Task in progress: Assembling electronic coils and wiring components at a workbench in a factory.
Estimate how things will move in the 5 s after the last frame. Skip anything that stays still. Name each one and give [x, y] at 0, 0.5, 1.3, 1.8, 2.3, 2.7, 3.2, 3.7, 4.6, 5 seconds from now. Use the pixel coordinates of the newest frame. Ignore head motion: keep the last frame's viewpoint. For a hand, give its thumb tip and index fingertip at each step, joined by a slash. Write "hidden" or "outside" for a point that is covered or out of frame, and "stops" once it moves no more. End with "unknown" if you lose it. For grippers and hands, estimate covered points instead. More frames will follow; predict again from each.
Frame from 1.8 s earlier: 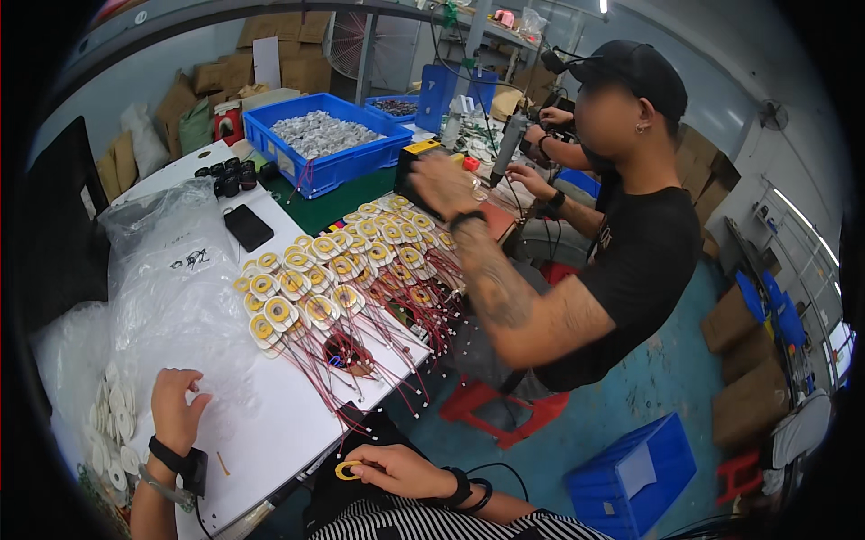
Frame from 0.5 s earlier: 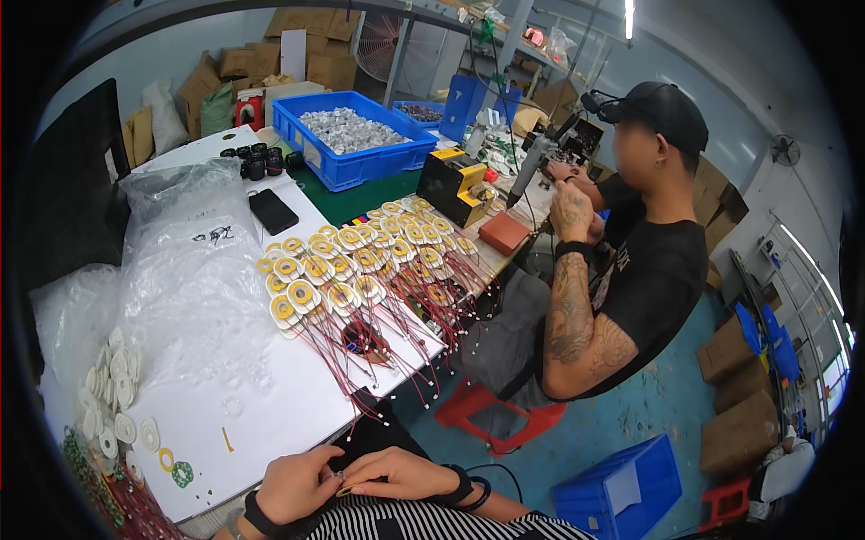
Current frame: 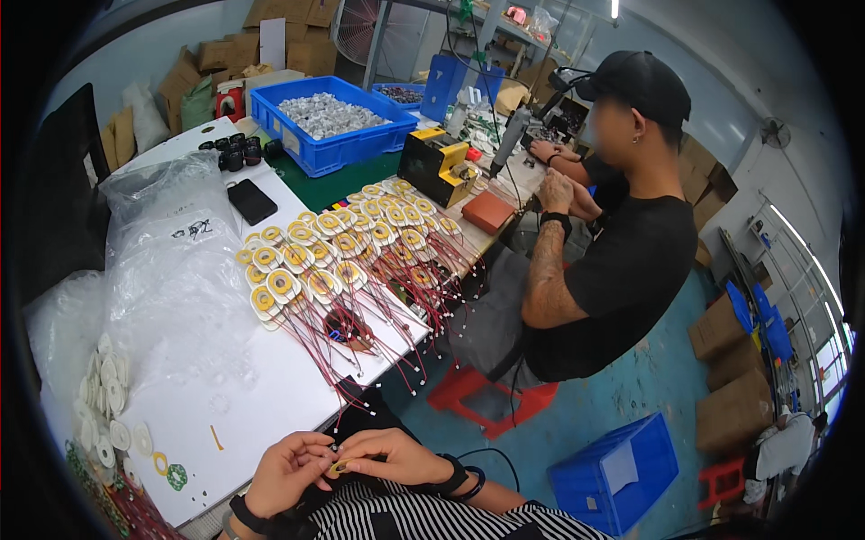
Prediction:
yellow ring board with red wires: [334, 468] [354, 446] [342, 449] [324, 450] [315, 459] [292, 460] [309, 472] [311, 470] [318, 453] [322, 455]
white oval plastic housing: [142, 437] [142, 437] [142, 437] [142, 437] [142, 437] [142, 437] [142, 437] [140, 430] [299, 447] [318, 449]
left hand: [326, 459]/[330, 444] [317, 447]/[324, 429] [326, 446]/[339, 434] [319, 452]/[324, 432] [306, 465]/[310, 440] [284, 465]/[286, 446] [147, 444]/[134, 441] [149, 442]/[131, 436] [288, 441]/[293, 423] [307, 443]/[318, 429]
right hand: [352, 465]/[341, 461] [369, 445]/[357, 435] [354, 449]/[353, 437] [341, 450]/[336, 435] [329, 456]/[322, 442] [306, 460]/[299, 446] [321, 466]/[310, 457] [323, 465]/[312, 455] [332, 453]/[322, 436] [339, 451]/[329, 437]

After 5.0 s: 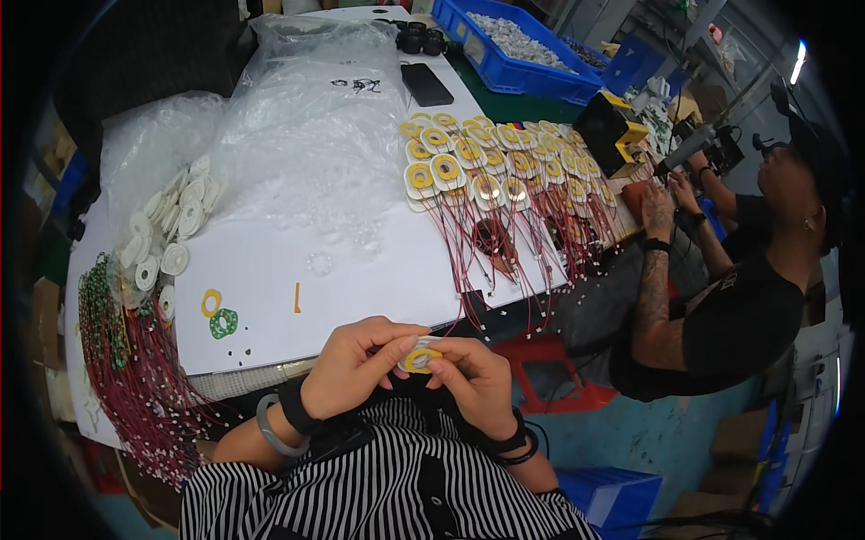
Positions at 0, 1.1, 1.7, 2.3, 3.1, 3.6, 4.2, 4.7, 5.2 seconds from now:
yellow ring board with red wires: [420, 360] [448, 349] [464, 145] [444, 144] [456, 140] stops
white oval plastic housing: [419, 352] [452, 352] [465, 150] [445, 148] [458, 143] stops
white oval plastic housing: hidden hidden hidden hidden hidden hidden [237, 246] [276, 264] [276, 264]
left hand: [409, 341]/[425, 331] [448, 343]/[455, 324] [461, 148]/[456, 140] [441, 142]/[440, 136] [225, 207]/[231, 199] [182, 227]/[181, 212] [193, 217]/[188, 194] [117, 296]/[109, 293] [101, 291]/[92, 293]
right hand: [433, 362]/[430, 343] [448, 367]/[445, 348] [512, 321]/[513, 303] [479, 338]/[469, 325] [461, 364]/[444, 357] [440, 370]/[416, 375] [408, 372]/[391, 380] [387, 370]/[371, 379] [401, 379]/[382, 386]

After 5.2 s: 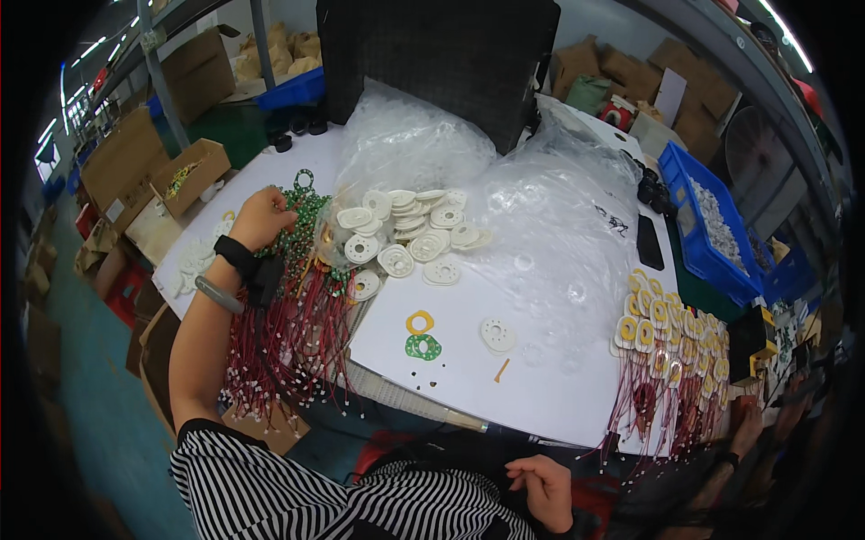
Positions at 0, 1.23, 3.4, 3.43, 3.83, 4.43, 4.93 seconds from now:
strip of ring circuit boards with red wires: [300, 200] [522, 479] [520, 469] [536, 470] [635, 509] outside [586, 497]
bunch of green circuit board strips with red wires: hidden [317, 263] [275, 262] [282, 261] [288, 250] [304, 257] [379, 313]
left hand: [292, 218]/[281, 212] [404, 434]/[403, 435] [262, 259]/[269, 254] [265, 263]/[271, 257] [269, 285]/[275, 274] [260, 302]/[281, 289] [473, 349]/[486, 336]
right hand: [528, 467]/[510, 466] [565, 499]/[559, 491] [523, 472]/[522, 461] [543, 470]/[542, 460] [677, 509]/[671, 498] unknown

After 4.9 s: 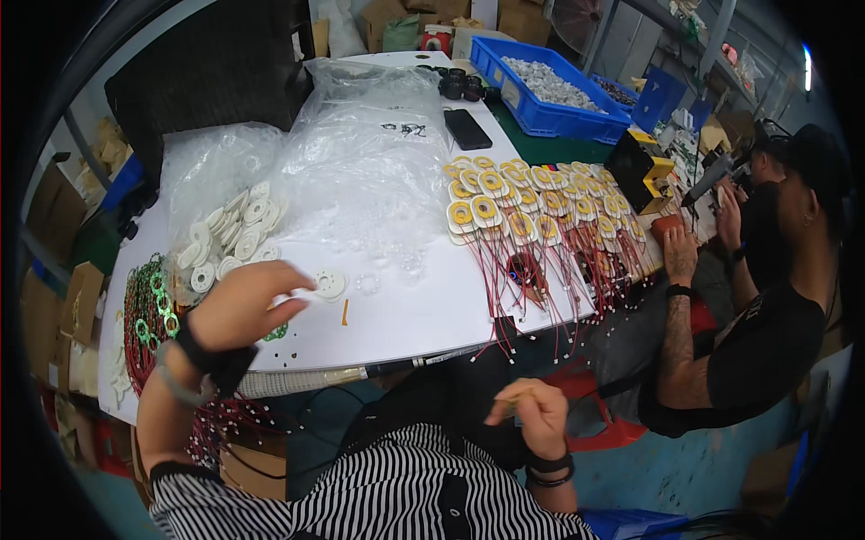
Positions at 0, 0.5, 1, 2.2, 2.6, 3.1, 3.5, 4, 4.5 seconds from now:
strip of ring circuit boards with red wires: [511, 398] [471, 370] [476, 383] [478, 369] [475, 368] [474, 382] [467, 384] [461, 385] [460, 387]
clear plastic ring: hidden hidden [449, 360] [472, 368] [471, 368] [461, 375] [464, 383] hidden hidden
left hand: [300, 309]/[307, 292] [356, 300]/[366, 278] [448, 350]/[455, 344] [464, 371]/[472, 354] [462, 367]/[471, 354] [450, 367]/[467, 365] [452, 369]/[467, 365] [450, 378]/[458, 370] [449, 381]/[454, 375]
right hand: [521, 397]/[501, 395] [478, 378]/[462, 370] [483, 386]/[467, 383] [480, 377]/[479, 358] [480, 377]/[479, 355] [477, 387]/[474, 366] [472, 388]/[472, 369] [469, 389]/[466, 372] [468, 389]/[465, 372]

